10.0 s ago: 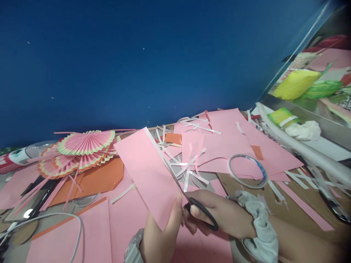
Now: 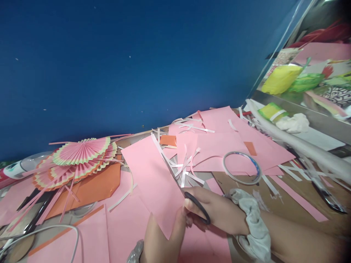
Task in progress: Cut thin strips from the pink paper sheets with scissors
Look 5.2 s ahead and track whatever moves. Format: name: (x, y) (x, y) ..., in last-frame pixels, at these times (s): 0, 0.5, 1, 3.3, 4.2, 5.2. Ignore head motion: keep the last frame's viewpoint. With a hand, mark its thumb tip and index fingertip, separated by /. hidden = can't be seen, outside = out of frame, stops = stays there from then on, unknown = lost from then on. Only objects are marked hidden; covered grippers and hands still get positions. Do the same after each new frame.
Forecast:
pink paper sheet with white edge: hidden (155, 183) (156, 183) hidden (160, 185) (158, 189)
right hand: (181, 197)/(186, 215) (181, 195)/(187, 215) (182, 197)/(189, 216) (182, 193)/(193, 213) (181, 194)/(192, 213) (171, 210)/(189, 203)

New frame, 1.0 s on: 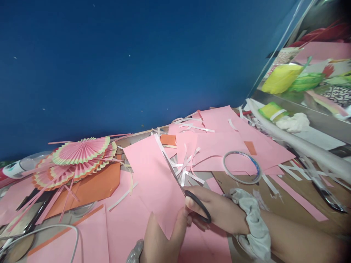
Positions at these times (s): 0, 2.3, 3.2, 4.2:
right hand: (182, 197)/(188, 216) (181, 193)/(193, 213) (181, 194)/(192, 213) (171, 209)/(189, 203)

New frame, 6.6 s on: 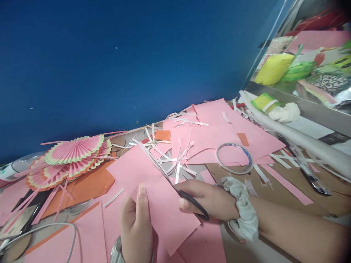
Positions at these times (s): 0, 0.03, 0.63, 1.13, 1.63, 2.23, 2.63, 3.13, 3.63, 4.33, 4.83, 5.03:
left hand: (142, 184)/(151, 187) (142, 184)/(151, 188) (143, 183)/(149, 203) (148, 182)/(155, 190) (147, 183)/(153, 194) (147, 182)/(154, 195) (147, 181)/(155, 187) (147, 181)/(155, 187) (147, 182)/(156, 186) (148, 184)/(156, 184) (147, 183)/(155, 183) (149, 183)/(157, 187)
right hand: (170, 212)/(190, 206) (170, 211)/(191, 207) (170, 208)/(190, 207) (169, 209)/(190, 204) (171, 210)/(190, 206) (170, 207)/(189, 206) (169, 206)/(190, 207) stops

